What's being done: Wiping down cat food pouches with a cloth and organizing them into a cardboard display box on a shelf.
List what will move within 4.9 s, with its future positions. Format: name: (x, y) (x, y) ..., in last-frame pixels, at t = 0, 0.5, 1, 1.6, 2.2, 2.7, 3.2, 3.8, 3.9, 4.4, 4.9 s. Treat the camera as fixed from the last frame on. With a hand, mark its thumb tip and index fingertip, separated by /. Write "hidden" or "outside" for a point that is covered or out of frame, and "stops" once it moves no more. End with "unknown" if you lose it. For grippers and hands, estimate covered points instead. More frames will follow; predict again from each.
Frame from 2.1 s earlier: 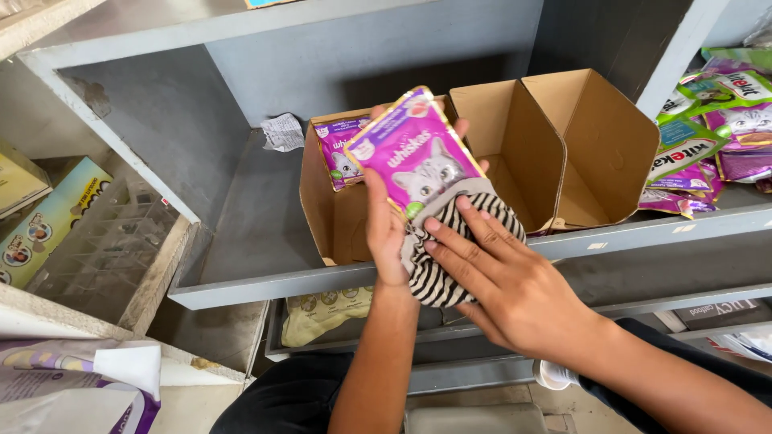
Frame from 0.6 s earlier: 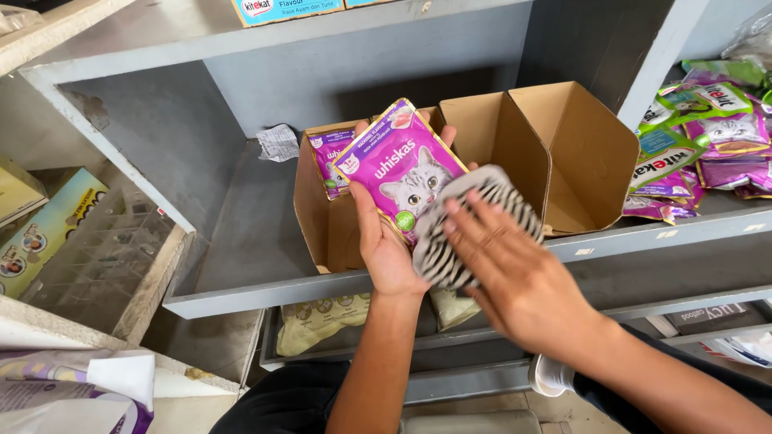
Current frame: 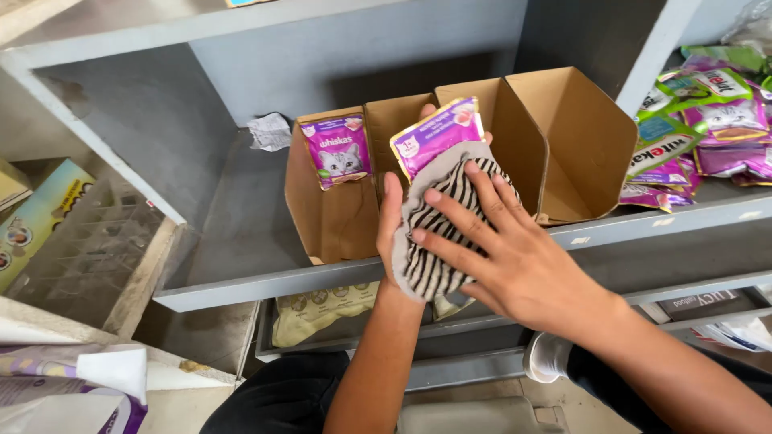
striped cloth: (449, 219) (488, 182) (496, 201) (585, 158) (483, 171) (473, 163) (496, 161) (491, 156) (465, 196) (487, 158) (471, 196)
purple Whiskas pouch: (442, 147) (454, 184) (463, 146) (473, 159) (448, 132) (455, 124) (449, 137) (442, 151) (474, 127) (467, 129) (459, 130)
left hand: (394, 170)/(432, 113) (393, 189)/(483, 154) (411, 191)/(446, 122) (444, 177)/(455, 144) (396, 194)/(452, 150) (389, 198)/(458, 161) (395, 202)/(469, 180) (392, 200)/(463, 151) (388, 200)/(445, 158) (397, 200)/(473, 153) (381, 191)/(449, 161)
right hand: (460, 284)/(420, 232) (489, 233)/(479, 161) (475, 240)/(482, 149) (609, 141)/(614, 107) (466, 237)/(465, 165) (469, 231)/(456, 159) (461, 226)/(466, 151) (472, 215)/(467, 145) (458, 265)/(432, 204) (480, 218)/(467, 148) (469, 256)/(445, 197)

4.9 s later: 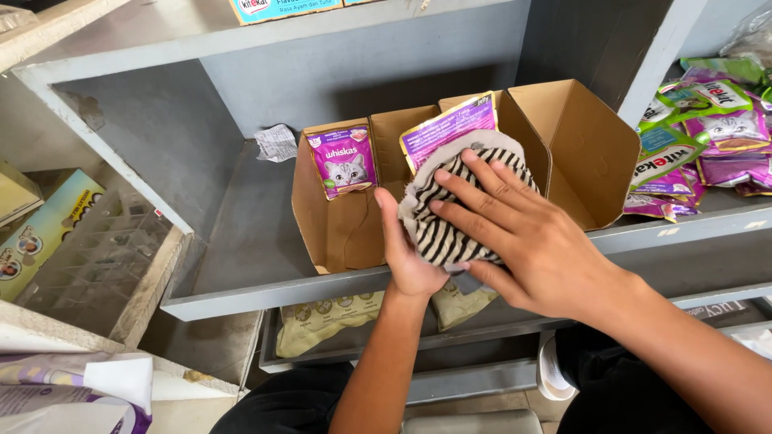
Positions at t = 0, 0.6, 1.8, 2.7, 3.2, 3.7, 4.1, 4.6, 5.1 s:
striped cloth: (464, 203) (462, 199) (459, 196) (471, 181) (461, 212) (474, 191) (461, 206) (466, 189) (455, 227)
purple Whiskas pouch: (452, 139) (449, 142) (433, 151) (435, 167) (454, 154) (434, 161) (431, 156) (428, 164) (399, 164)
left hand: (376, 199)/(443, 169) (387, 197)/(448, 170) (361, 199)/(424, 173) (376, 198)/(447, 163) (380, 199)/(450, 169) (365, 205)/(438, 159) (359, 210)/(430, 185) (360, 209)/(435, 163) (352, 206)/(392, 144)
right hand: (464, 263)/(440, 204) (466, 256)/(442, 193) (458, 260)/(433, 198) (469, 230)/(460, 166) (464, 278)/(434, 219) (462, 240)/(451, 176) (457, 264)/(437, 199) (476, 245)/(452, 175) (464, 293)/(427, 235)

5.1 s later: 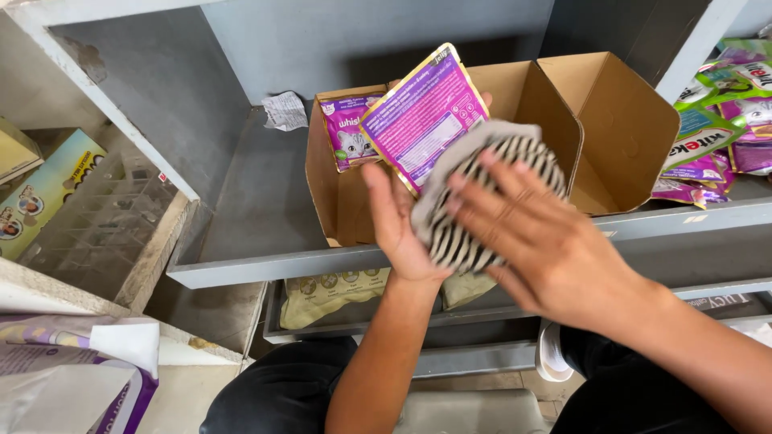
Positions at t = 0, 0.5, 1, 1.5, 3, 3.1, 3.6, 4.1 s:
striped cloth: (485, 197) (512, 173) (495, 203) (486, 203) (601, 151) (563, 174) (519, 229) (526, 234)
purple Whiskas pouch: (428, 124) (420, 128) (425, 121) (478, 121) (501, 56) (471, 65) (446, 85) (433, 110)
left hand: (374, 168)/(422, 102) (395, 153)/(423, 110) (383, 156)/(414, 122) (402, 148)/(509, 118) (470, 57)/(465, 11) (441, 43)/(421, 43) (436, 67)/(421, 67) (419, 93)/(420, 69)
right hand: (488, 266)/(455, 203) (512, 239)/(487, 172) (498, 267)/(460, 211) (496, 251)/(458, 213) (566, 163)/(594, 97) (550, 200)/(556, 131) (502, 261)/(480, 191) (506, 269)/(488, 209)

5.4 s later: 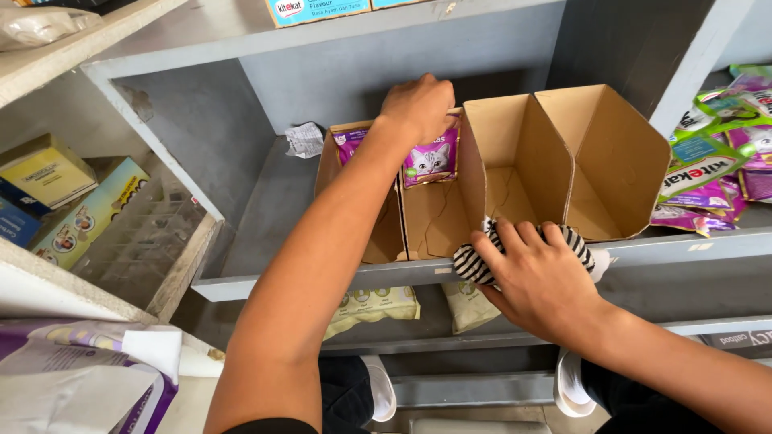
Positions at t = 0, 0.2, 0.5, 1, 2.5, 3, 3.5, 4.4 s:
purple Whiskas pouch: hidden hidden hidden hidden (757, 154) outside outside (655, 55)
left hand: (450, 120)/(444, 121) (435, 130)/(427, 123) (400, 136)/(397, 129) (402, 135)/(404, 135) (730, 189)/(737, 185) (750, 157)/(733, 154) (750, 154)/(756, 115) (617, 87)/(630, 26)

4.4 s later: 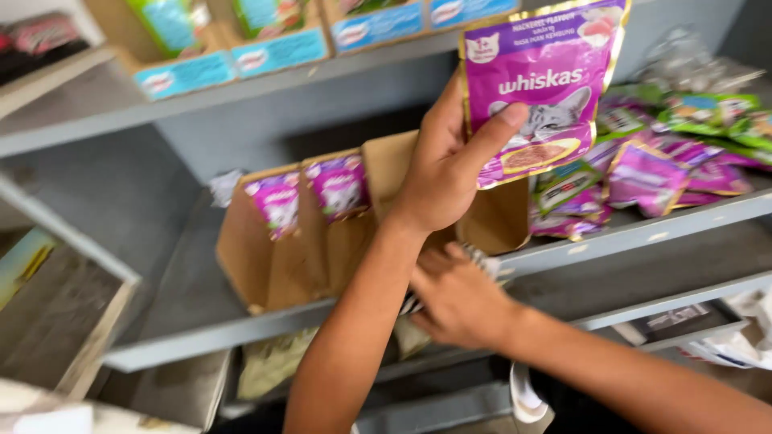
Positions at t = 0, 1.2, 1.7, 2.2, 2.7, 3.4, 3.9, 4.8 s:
striped cloth: (464, 271) (427, 250) (445, 205) (426, 236) (436, 200) (441, 200) (418, 228) (447, 206)
purple Whiskas pouch: (539, 90) (435, 180) (409, 233) (419, 174) (404, 224) (417, 235) (444, 172) (421, 249)
left hand: (512, 121)/(514, 66) (364, 231)/(416, 178) (361, 240)/(418, 190) (362, 237)/(416, 211) (355, 231)/(419, 192) (373, 234)/(425, 194) (370, 233)/(418, 197) (368, 237)/(427, 195)
right hand: (416, 317)/(406, 278) (420, 307)/(399, 240) (438, 271)/(422, 197) (420, 295)/(404, 232) (432, 261)/(416, 195) (432, 258)/(419, 196) (426, 285)/(399, 226) (435, 265)/(421, 202)

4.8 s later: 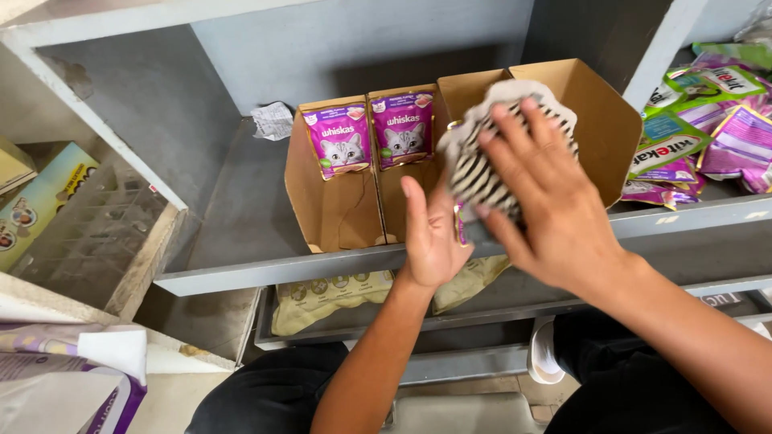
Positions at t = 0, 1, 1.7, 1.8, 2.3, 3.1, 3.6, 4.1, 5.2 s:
striped cloth: (504, 151) (486, 158) (496, 158) (473, 184) (486, 156) (490, 163) (465, 196) (502, 159) (496, 163)
purple Whiskas pouch: (460, 199) (448, 166) (446, 169) (474, 118) (453, 210) (450, 197) (475, 123) (464, 208) hidden
left hand: (405, 183)/(472, 140) (392, 184)/(461, 143) (390, 186)/(464, 140) (396, 185)/(463, 158) (402, 185)/(466, 150) (395, 185)/(463, 146) (389, 186)/(456, 153) (402, 195)/(481, 153) (487, 211)/(493, 163)
right hand: (480, 215)/(477, 144) (475, 220)/(468, 147) (481, 215)/(476, 144) (473, 242)/(454, 174) (473, 221)/(463, 149) (474, 225)/(462, 153) (468, 254)/(438, 192) (490, 226)/(483, 151) (472, 211)/(480, 144)

